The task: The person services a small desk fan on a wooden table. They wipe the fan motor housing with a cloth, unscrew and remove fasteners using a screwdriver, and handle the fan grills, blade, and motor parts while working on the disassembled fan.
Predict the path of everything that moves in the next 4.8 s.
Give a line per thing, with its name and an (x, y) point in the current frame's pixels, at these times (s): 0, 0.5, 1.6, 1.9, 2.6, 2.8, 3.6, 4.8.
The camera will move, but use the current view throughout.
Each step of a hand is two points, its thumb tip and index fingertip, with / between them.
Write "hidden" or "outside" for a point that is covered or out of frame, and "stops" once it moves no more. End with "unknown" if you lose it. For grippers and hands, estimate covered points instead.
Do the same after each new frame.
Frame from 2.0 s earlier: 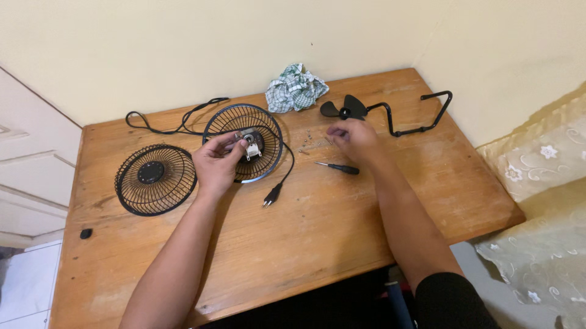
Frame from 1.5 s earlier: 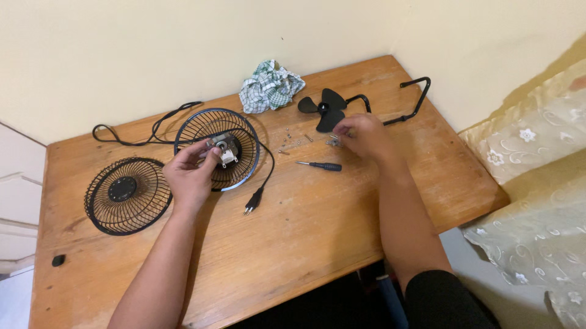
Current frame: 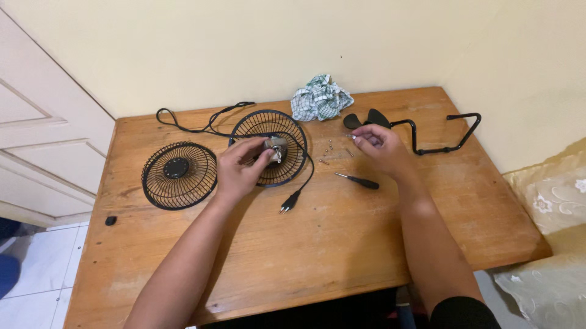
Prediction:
small metal fan motor: (276, 150) (275, 157) (277, 159) (276, 158) (272, 156) (271, 156) (266, 151) (264, 152)
long silver screw: (353, 136) (288, 134) (273, 146) (272, 146) hidden hidden hidden hidden
left hand: (270, 152)/(266, 138) (269, 163)/(265, 150) (268, 165)/(265, 151) (267, 164)/(264, 151) (263, 164)/(258, 153) (264, 164)/(260, 154) (257, 159)/(252, 146) (255, 153)/(251, 145)
right hand: (355, 139)/(353, 134) (296, 136)/(293, 131) (278, 145)/(274, 143) (278, 147)/(272, 144) (279, 146)/(271, 143) (279, 146)/(270, 143) (275, 154)/(270, 141) (273, 150)/(269, 140)

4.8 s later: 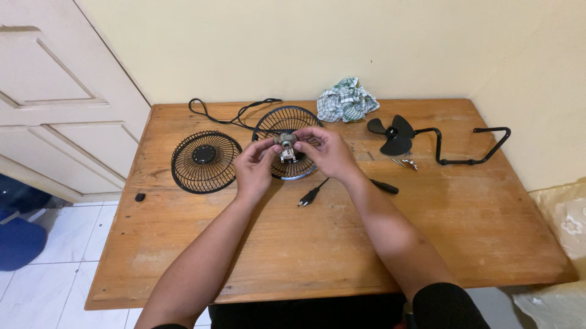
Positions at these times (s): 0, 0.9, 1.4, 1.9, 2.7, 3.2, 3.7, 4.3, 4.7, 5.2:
left hand: (278, 147)/(275, 139) (280, 151)/(276, 141) (278, 152)/(275, 142) (282, 155)/(277, 148) (276, 161)/(270, 153) (275, 155)/(269, 149) (284, 153)/(279, 148) (287, 154)/(283, 148) (286, 150)/(280, 143) (279, 145)/(276, 142)
right hand: (296, 146)/(293, 136) (295, 146)/(293, 134) (290, 147)/(290, 137) (298, 148)/(295, 136) (352, 128)/(350, 123) (357, 130)/(356, 123) (362, 129)/(359, 124) (371, 123)/(368, 119) (398, 137)/(397, 134) (422, 157)/(423, 151)

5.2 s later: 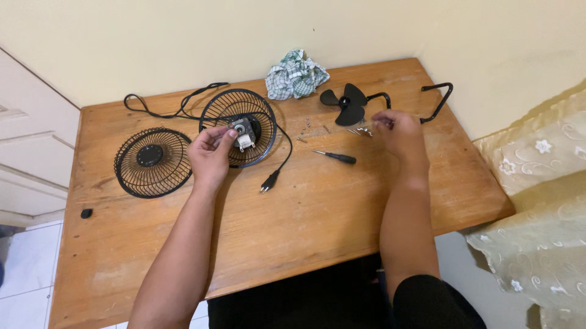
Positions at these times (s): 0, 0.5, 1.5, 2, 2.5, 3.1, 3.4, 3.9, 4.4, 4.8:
long silver screw: (364, 131) (361, 130) (246, 129) (247, 130) (246, 130) hidden hidden hidden hidden hidden
right hand: (376, 122)/(376, 117) (366, 132)/(369, 128) (253, 138)/(248, 125) (252, 138)/(247, 125) (252, 138)/(248, 127) (254, 136)/(247, 113) (255, 136)/(247, 121) (256, 131)/(250, 116) (256, 130)/(250, 115) (256, 126)/(253, 113)

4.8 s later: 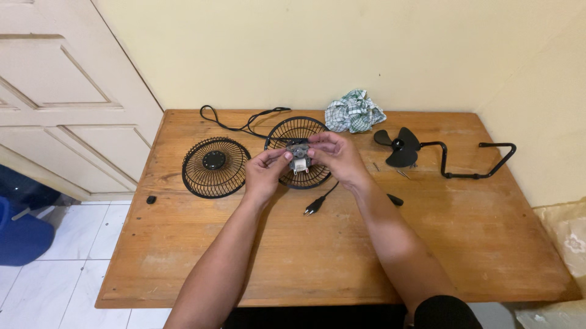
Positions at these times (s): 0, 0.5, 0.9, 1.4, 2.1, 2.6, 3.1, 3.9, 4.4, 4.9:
right hand: (309, 152)/(309, 139) (305, 158)/(304, 142) (307, 158)/(306, 144) (308, 156)/(305, 142) (308, 154)/(306, 145) (310, 153)/(308, 145) (311, 157)/(309, 150) (345, 153)/(343, 147) (370, 170)/(371, 163) (408, 170)/(407, 162)

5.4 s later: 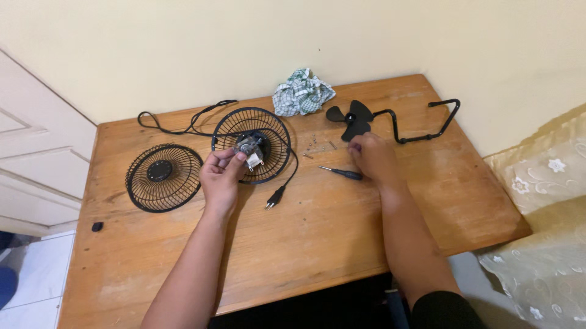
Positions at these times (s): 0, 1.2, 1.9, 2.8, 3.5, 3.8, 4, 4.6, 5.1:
small metal fan motor: (250, 152) (253, 150) (253, 153) (254, 152) (257, 152) (258, 153) stops
long silver screw: hidden (346, 148) (339, 146) (314, 137) (267, 145) (266, 147) (266, 148) (267, 154) hidden
left hand: (241, 154)/(235, 150) (242, 151)/(239, 148) (246, 153)/(239, 145) (246, 154)/(242, 145) (249, 155)/(244, 145) (251, 156)/(246, 146) (251, 155)/(247, 147) (254, 158)/(248, 150) (255, 160)/(250, 152)
right hand: (350, 149)/(352, 148) (346, 148)/(348, 146) (342, 146)/(342, 143) (317, 137)/(319, 132) (274, 148)/(274, 140) (273, 152)/(273, 145) (272, 153)/(271, 145) (270, 158)/(273, 150) (274, 155)/(271, 137)

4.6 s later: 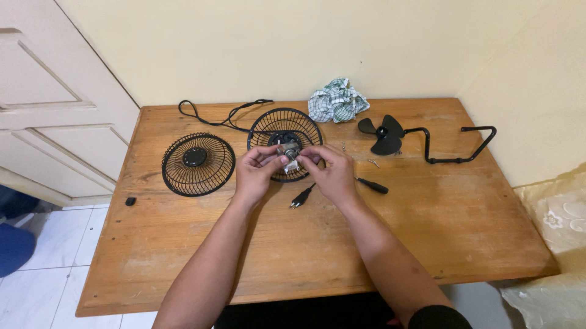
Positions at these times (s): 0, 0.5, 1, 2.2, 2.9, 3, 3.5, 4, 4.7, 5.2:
right hand: (300, 159)/(304, 152) (304, 157)/(303, 140) (302, 158)/(298, 144) (306, 156)/(310, 154) (306, 158)/(308, 150) (307, 158)/(308, 151) (307, 157)/(308, 149) (308, 155)/(311, 143) (304, 161)/(302, 139) (306, 163)/(306, 142)

